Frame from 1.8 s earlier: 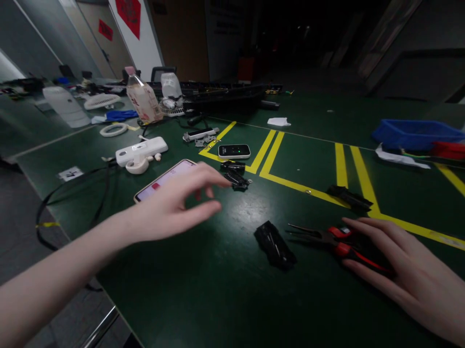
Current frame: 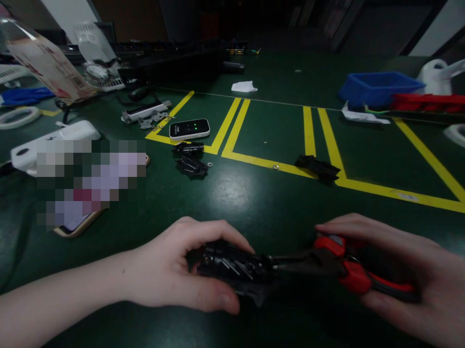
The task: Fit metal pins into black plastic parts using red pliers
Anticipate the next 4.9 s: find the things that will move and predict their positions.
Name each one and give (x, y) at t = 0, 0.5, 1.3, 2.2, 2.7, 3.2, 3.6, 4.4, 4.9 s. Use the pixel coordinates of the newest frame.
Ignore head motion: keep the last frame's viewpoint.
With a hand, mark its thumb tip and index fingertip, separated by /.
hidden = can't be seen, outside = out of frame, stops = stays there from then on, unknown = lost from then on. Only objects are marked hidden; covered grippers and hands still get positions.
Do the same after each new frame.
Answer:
red-handled needle-nose pliers: (341, 263) (325, 267) (327, 266) (318, 258) (329, 249) (317, 260) (306, 259) (302, 261) (300, 258)
black ribbed plastic part: (234, 269) (229, 269) (225, 261) (220, 256) (235, 245) (247, 270) (236, 248) (230, 261) (235, 255)
left hand: (242, 317)/(253, 261) (244, 307)/(246, 263) (243, 292)/(242, 258) (239, 278)/(242, 249) (226, 213)/(249, 213) (240, 285)/(259, 239) (255, 275)/(253, 233) (245, 283)/(255, 243) (237, 268)/(253, 239)
right hand: (343, 278)/(323, 232) (325, 284)/(315, 238) (326, 283)/(318, 236) (320, 274)/(314, 234) (328, 269)/(329, 228) (320, 277)/(316, 235) (305, 275)/(299, 231) (302, 282)/(299, 239) (301, 277)/(299, 239)

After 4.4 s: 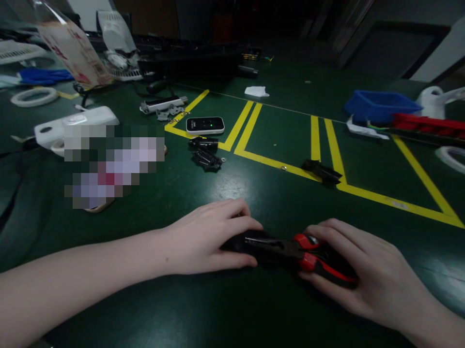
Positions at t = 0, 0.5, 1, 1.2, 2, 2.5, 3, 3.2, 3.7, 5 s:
red-handled needle-nose pliers: (305, 252) (304, 250) (301, 248) (302, 248) (335, 229) (323, 246) (304, 215) (310, 215) (310, 211) (302, 231)
black ribbed plastic part: (246, 244) (250, 239) (249, 237) (249, 238) (248, 219) (254, 233) (255, 238) (253, 234) (248, 228) (244, 240)
left hand: (256, 264)/(265, 232) (249, 252)/(263, 229) (247, 248)/(263, 233) (247, 250)/(259, 230) (238, 227)/(254, 204) (245, 246)/(254, 220) (234, 219)/(259, 204) (260, 248)/(258, 187) (247, 244)/(256, 189) (254, 255)/(249, 231)
right hand: (304, 269)/(305, 232) (304, 265)/(304, 233) (303, 265)/(304, 233) (300, 264)/(301, 232) (324, 234)/(338, 203) (316, 233)/(307, 222) (300, 211)/(303, 209) (306, 212)/(305, 206) (311, 212)/(305, 203) (303, 223)/(302, 226)

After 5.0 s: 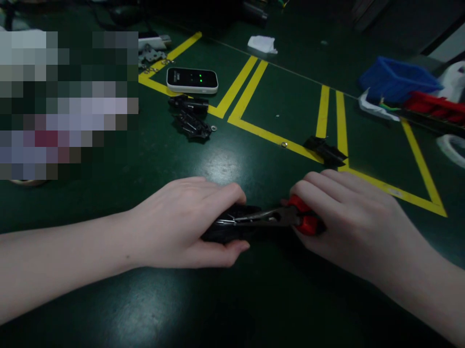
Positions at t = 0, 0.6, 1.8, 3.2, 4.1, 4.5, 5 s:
red-handled needle-nose pliers: (298, 216) (293, 216) (303, 213) (298, 213) (292, 218) (289, 220) (287, 223)
black ribbed plastic part: (231, 223) (228, 220) (229, 221) (230, 205) (230, 223) stops
left hand: (241, 241)/(238, 214) (254, 248)/(241, 223) (243, 244)/(243, 207) (229, 218)/(231, 188) (243, 249)/(244, 215) (246, 254)/(242, 214) (246, 248)/(226, 215)
right hand: (300, 208)/(299, 211) (287, 215)/(289, 218) (294, 210)/(292, 204) (290, 211)/(279, 188) (298, 208)/(283, 198) (298, 212)/(289, 214) (295, 215)/(287, 217)

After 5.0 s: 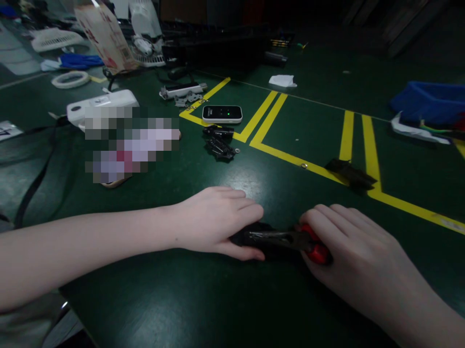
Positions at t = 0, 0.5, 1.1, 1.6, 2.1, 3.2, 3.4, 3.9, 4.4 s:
red-handled needle-nose pliers: (307, 243) (306, 241) (307, 241) (312, 248) (309, 250) (338, 233) (340, 233) (434, 294) (416, 273)
left hand: (264, 260)/(246, 227) (266, 263)/(246, 230) (266, 262)/(246, 227) (267, 265)/(245, 227) (267, 261)/(244, 226) (262, 263)/(239, 218) (261, 264)/(234, 220) (253, 227)/(226, 218) (240, 226)/(221, 211)
right hand: (315, 236)/(307, 236) (314, 234)/(307, 239) (314, 236)/(312, 242) (313, 249)/(313, 250) (283, 273)/(299, 240) (372, 275)/(400, 222) (367, 279)/(407, 223) outside outside

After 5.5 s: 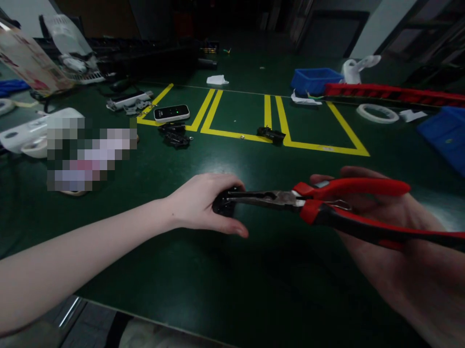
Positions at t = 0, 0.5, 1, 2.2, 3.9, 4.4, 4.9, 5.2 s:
red-handled needle-nose pliers: (312, 201) (290, 212) (289, 211) (303, 204) hidden hidden (297, 210) (299, 211)
black ribbed plastic part: (226, 202) (224, 210) (226, 208) (234, 200) (230, 192) (231, 194) (230, 205) (227, 205)
left hand: (256, 233)/(242, 200) (250, 243)/(235, 205) (247, 248)/(239, 204) (255, 227)/(246, 198) (249, 225)/(249, 184) (247, 229)/(250, 185) (246, 234)/(253, 195) (245, 229)/(253, 200)
right hand: (393, 228)/(350, 172) (355, 234)/(320, 179) (354, 222)/(322, 183) (358, 204)/(332, 186) unknown

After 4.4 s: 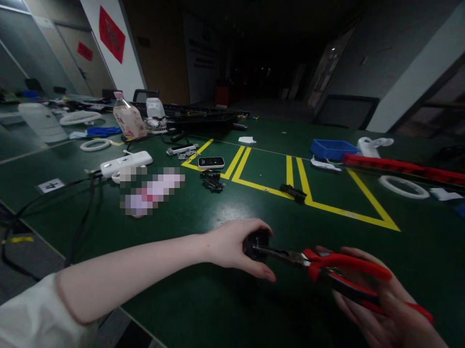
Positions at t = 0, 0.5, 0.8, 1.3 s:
black ribbed plastic part: (256, 245) (254, 255) (252, 255) (248, 255)
left hand: (271, 283)/(273, 239) (269, 289)/(275, 250) (269, 284)/(275, 255) (258, 274)/(269, 250)

